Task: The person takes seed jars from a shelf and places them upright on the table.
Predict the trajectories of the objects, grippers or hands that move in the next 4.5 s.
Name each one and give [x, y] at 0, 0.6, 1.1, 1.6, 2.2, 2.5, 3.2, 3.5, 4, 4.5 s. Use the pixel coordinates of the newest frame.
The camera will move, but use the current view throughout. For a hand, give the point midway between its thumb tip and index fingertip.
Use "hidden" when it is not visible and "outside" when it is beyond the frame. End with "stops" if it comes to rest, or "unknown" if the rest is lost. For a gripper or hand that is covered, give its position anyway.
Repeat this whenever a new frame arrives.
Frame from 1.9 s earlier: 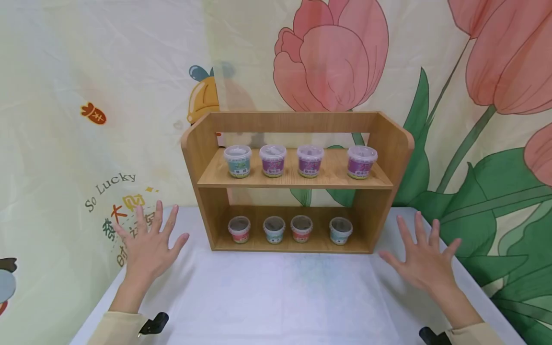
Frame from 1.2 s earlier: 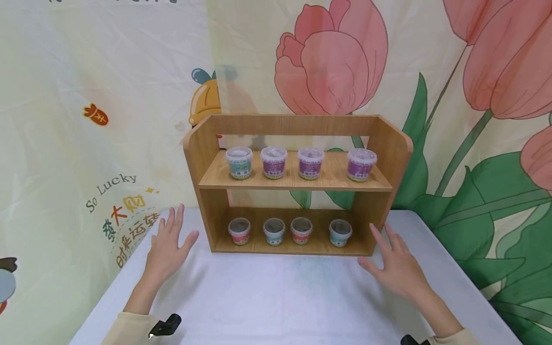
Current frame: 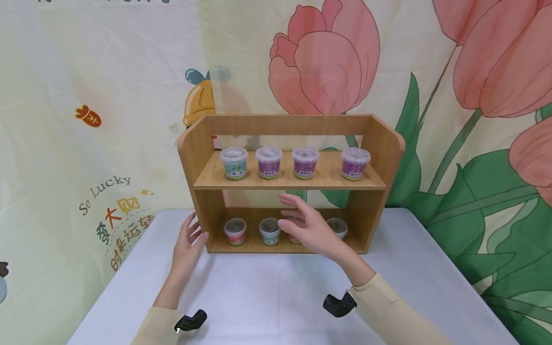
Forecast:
right hand: [277, 209] [251, 176] [240, 169] [231, 164] [226, 161] [225, 164] [225, 166] [224, 166] [224, 169] [224, 172]

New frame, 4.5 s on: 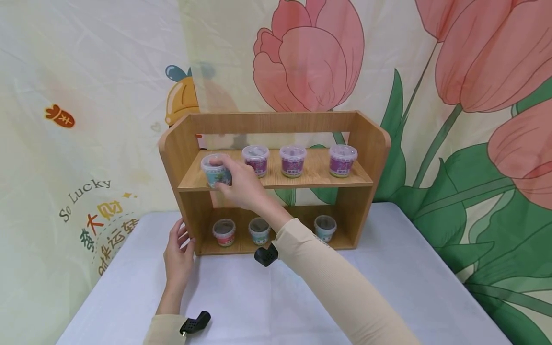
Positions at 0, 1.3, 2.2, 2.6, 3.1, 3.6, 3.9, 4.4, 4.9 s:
seed jar with teal label: [216, 171] [219, 184] [224, 228] [225, 235] [227, 243] [226, 253] [228, 257] [225, 263] [225, 264]
right hand: [210, 173] [211, 187] [218, 233] [219, 239] [221, 247] [220, 257] [221, 261] [217, 267] [217, 269]

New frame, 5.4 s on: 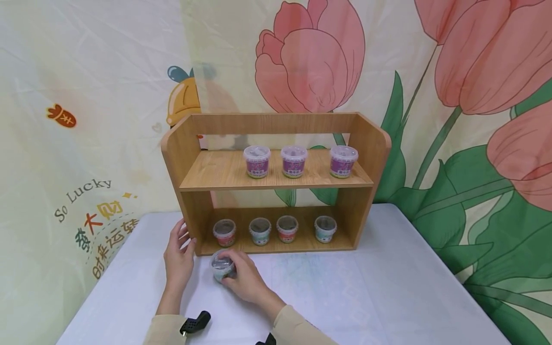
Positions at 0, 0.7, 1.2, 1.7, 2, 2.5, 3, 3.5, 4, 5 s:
right hand: [216, 270] [217, 272] [221, 267] [248, 202] [259, 173] [251, 163] [247, 161] [246, 162] [246, 162] [244, 167]

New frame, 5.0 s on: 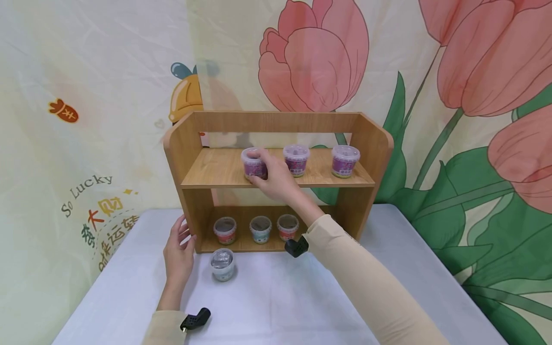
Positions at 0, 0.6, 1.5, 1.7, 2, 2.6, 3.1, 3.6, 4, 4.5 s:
seed jar with purple label: [254, 164] [254, 166] [253, 172] [253, 174] [248, 191] [252, 212] [256, 223] [256, 231] [257, 237] [256, 243]
right hand: [246, 166] [246, 169] [244, 176] [244, 179] [241, 196] [245, 217] [248, 226] [249, 235] [249, 242] [248, 248]

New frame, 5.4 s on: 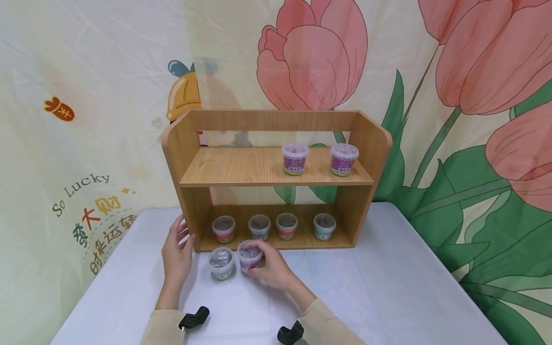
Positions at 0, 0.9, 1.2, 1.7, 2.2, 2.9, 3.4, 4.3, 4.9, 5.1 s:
seed jar with purple label: [295, 159] [295, 159] [295, 159] [295, 159] [295, 159] [295, 159] [295, 160] [297, 166] [300, 172] [300, 179]
right hand: [242, 261] [241, 266] [242, 267] [255, 248] [303, 176] [289, 157] [286, 158] [287, 166] [291, 174] [291, 183]

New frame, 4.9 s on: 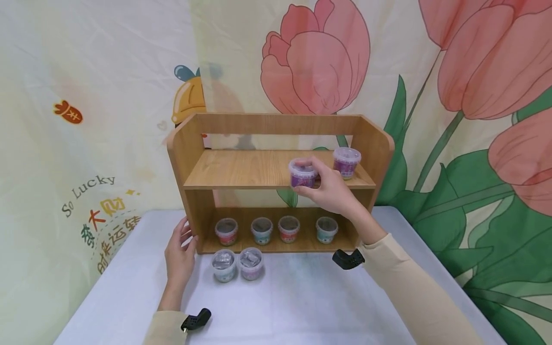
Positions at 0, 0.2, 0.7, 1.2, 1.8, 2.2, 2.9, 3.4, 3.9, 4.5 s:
seed jar with purple label: [303, 174] [302, 182] [303, 203] [299, 217] [293, 229] [292, 235] [284, 248] [280, 255] [278, 261] [276, 262]
right hand: [293, 177] [294, 185] [293, 207] [290, 221] [285, 233] [282, 239] [276, 252] [272, 259] [269, 265] [268, 267]

